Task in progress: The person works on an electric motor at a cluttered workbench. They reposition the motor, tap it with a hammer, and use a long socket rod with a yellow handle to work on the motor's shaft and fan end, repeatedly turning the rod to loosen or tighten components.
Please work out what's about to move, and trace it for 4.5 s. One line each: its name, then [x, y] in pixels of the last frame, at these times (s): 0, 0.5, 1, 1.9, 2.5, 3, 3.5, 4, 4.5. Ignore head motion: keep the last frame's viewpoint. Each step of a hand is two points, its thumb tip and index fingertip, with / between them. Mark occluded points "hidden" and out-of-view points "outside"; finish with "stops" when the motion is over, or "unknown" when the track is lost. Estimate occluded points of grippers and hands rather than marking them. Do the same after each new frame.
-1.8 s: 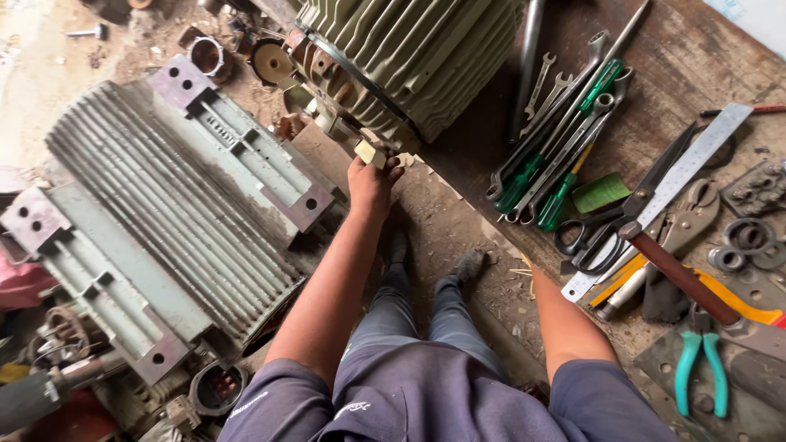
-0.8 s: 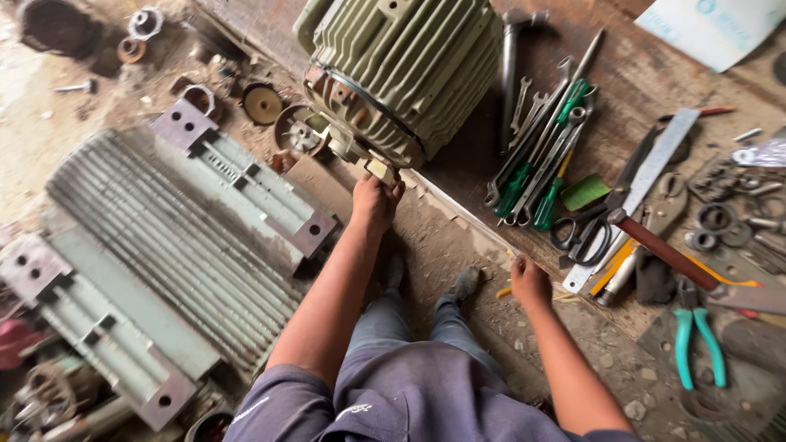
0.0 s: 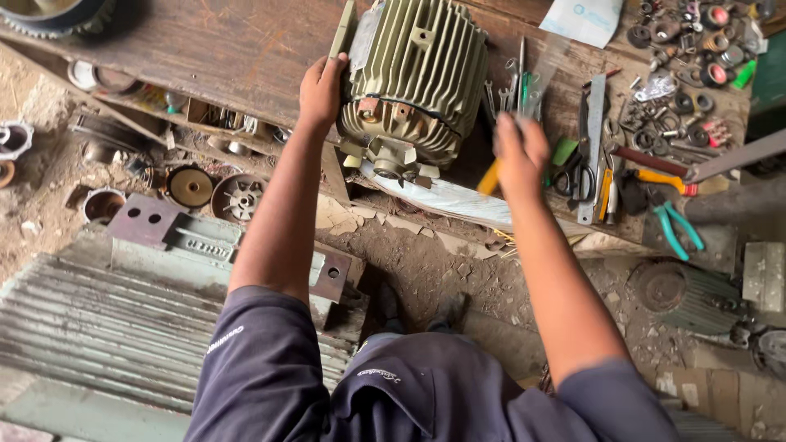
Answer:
olive-green finned electric motor: [411, 80] [414, 94] [390, 80] [395, 95] stops
yellow T-handle socket wrench: [513, 133] [500, 91] [493, 61] [480, 190] [477, 182] [477, 174] [478, 180] [489, 173] [504, 163]
left hand: [343, 51]/[349, 65] [339, 104]/[334, 115] [358, 120]/[335, 120] [456, 162]/[462, 155] [460, 163]/[472, 155] [489, 176]/[497, 177] [483, 172]/[489, 178] [503, 167]/[507, 177] [517, 162]/[524, 170]
right hand: [504, 125]/[502, 130] [466, 76]/[485, 88] [491, 55]/[491, 39] [492, 274]/[508, 240] [502, 275]/[506, 232] [555, 250]/[573, 234] [533, 256]/[562, 244] [560, 247]/[590, 225] [553, 242]/[576, 233]

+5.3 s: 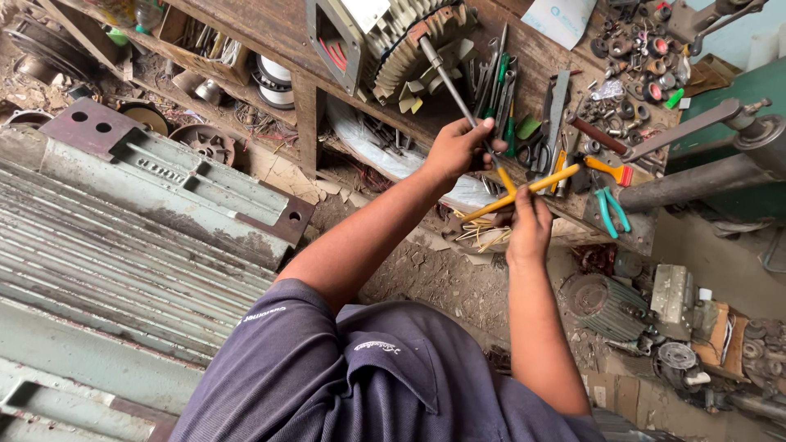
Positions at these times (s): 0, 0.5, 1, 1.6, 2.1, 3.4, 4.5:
olive-green finned electric motor: [387, 31] [387, 31] [387, 31] [387, 31] [387, 31] [388, 11] [400, 17]
yellow T-handle socket wrench: [474, 125] [466, 123] [462, 133] [479, 189] [513, 170] [573, 114] [573, 114]
steel-handled hammer: [449, 48] [449, 48] [449, 48] [449, 48] [449, 48] [449, 48] [477, 88]
left hand: [488, 121]/[491, 132] [481, 122]/[486, 136] [475, 127]/[477, 140] [483, 183]/[487, 198] [490, 167]/[479, 156] [339, 99]/[303, 25] outside
right hand: [524, 189]/[515, 192] [497, 203]/[522, 182] [505, 185]/[492, 192] [494, 251]/[503, 229] [510, 224]/[503, 210] [417, 88]/[439, 18] [468, 110]/[470, 96]

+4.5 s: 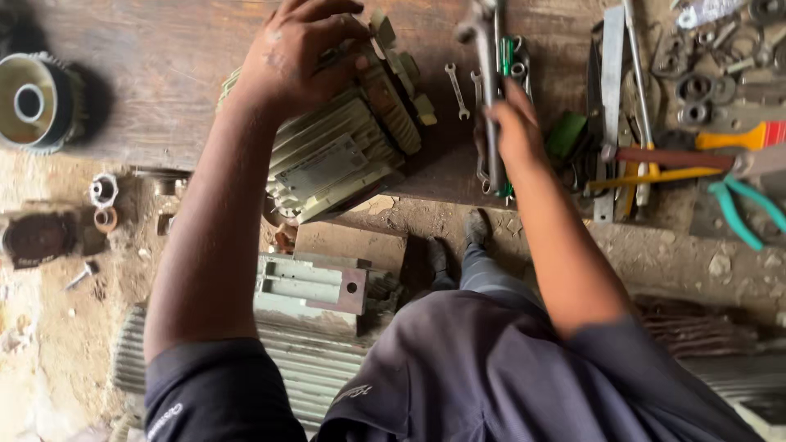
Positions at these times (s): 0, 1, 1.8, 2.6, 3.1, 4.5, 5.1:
steel-handled hammer: [489, 83] [478, 182] [461, 197] [485, 132] [478, 142] [483, 188] [465, 195]
left hand: [359, 58]/[357, 29] [362, 65]/[367, 56] [367, 66]/[370, 52] [358, 61]/[373, 47] [354, 63]/[374, 46] [339, 73]/[358, 56] [342, 76]/[353, 52]
right hand: [489, 112]/[488, 86] [480, 184]/[459, 207] [476, 188]/[458, 210] [492, 138]/[464, 167] [486, 149]/[463, 172] [482, 199]/[464, 206] [473, 199]/[461, 214]

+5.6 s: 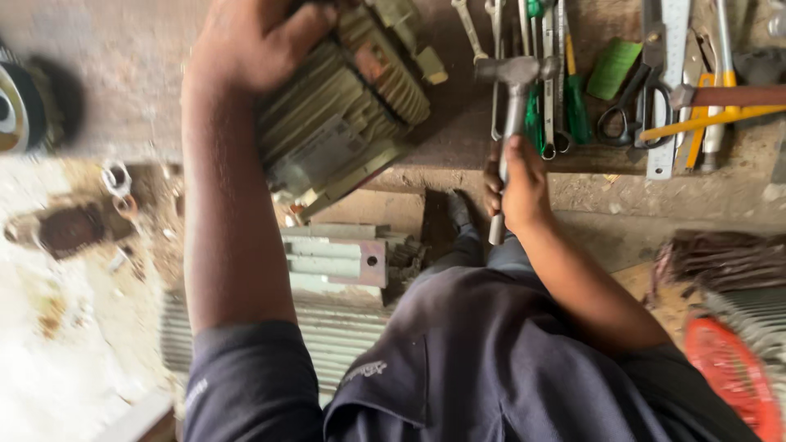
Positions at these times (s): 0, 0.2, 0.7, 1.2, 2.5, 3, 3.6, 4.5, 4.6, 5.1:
olive-green finned electric motor: [327, 89] [328, 85] [328, 76] [305, 78] [292, 76] [292, 79] [322, 48] [344, 57] [341, 59] [333, 60]
steel-handled hammer: [512, 133] [514, 131] [536, 77] [496, 5] [470, 2] outside [525, 111] [486, 158] [486, 159] [507, 146]
right hand: [507, 148]/[493, 166] [512, 146]/[497, 165] [544, 91]/[527, 91] [519, 9]/[501, 0] [488, 62]/[473, 76] [482, 55]/[477, 71] [523, 153]/[510, 163] [486, 189]/[478, 198] [484, 190]/[475, 202] [489, 186]/[476, 188]

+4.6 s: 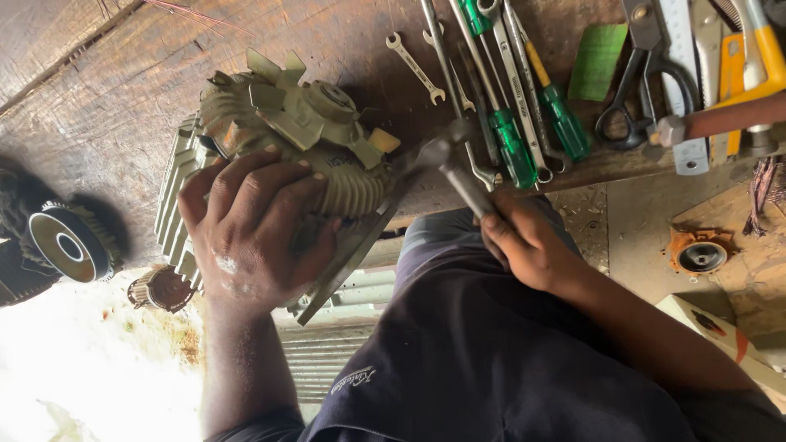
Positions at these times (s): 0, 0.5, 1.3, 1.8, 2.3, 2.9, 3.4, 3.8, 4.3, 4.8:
olive-green finned electric motor: [273, 182] [263, 187] [240, 211] [248, 212] [242, 210] [242, 214] [248, 197] [255, 188] [232, 188] [232, 188]
steel-handled hammer: [473, 196] [491, 178] [499, 165] [441, 161] [421, 173] [406, 154] outside outside outside outside
left hand: [330, 214]/[315, 184] [337, 211]/[317, 183] [324, 229]/[278, 159] [287, 189]/[245, 116] [265, 192]/[248, 134] [247, 192]/[218, 130] [368, 265]/[317, 247] [355, 278]/[308, 239] [199, 271]/[183, 235] [219, 241]/[230, 237]
right hand: [486, 216]/[481, 227] [490, 212]/[480, 212] [514, 183]/[505, 190] [468, 167]/[461, 182] [446, 184]/[438, 186] [443, 159]/[441, 170] [557, 22]/outside outside [547, 143]/[550, 134] [480, 92]/[474, 66]

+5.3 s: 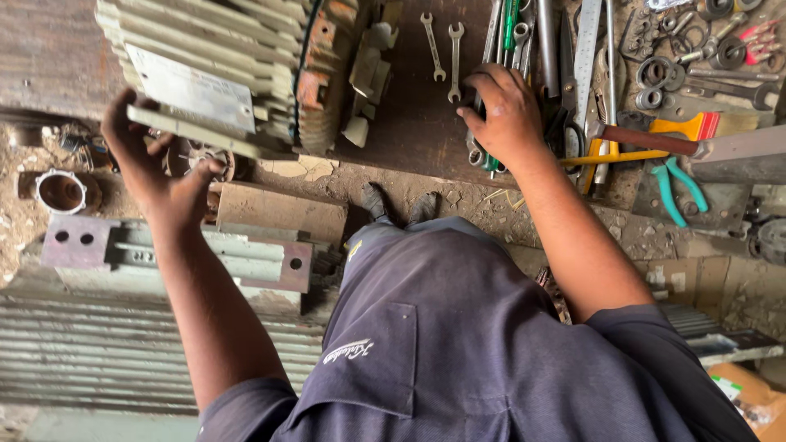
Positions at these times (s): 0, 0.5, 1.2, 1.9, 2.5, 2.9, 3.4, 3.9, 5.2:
olive-green finned electric motor: [233, 61] [237, 56] [235, 41] stops
silver open-ended spanner: [456, 61] [456, 61] [451, 154] [436, 138] [395, 110] [399, 101] [405, 87] [408, 77] outside
left hand: [219, 161]/[127, 102] [201, 129]/[113, 87] [381, 207]/[348, 158] [396, 208]/[362, 163] [296, 100]/[253, 38] [299, 103]/[259, 39] [303, 101]/[261, 40] [306, 100]/[263, 37] [221, 194]/[148, 175]
right hand: [461, 113]/[468, 82] [430, 172]/[439, 118] [445, 160]/[453, 154] [411, 145]/[405, 112] [386, 109]/[388, 100] [389, 98]/[391, 92] [388, 76]/[392, 72] [391, 60]/[391, 65] [461, 132]/[474, 97]

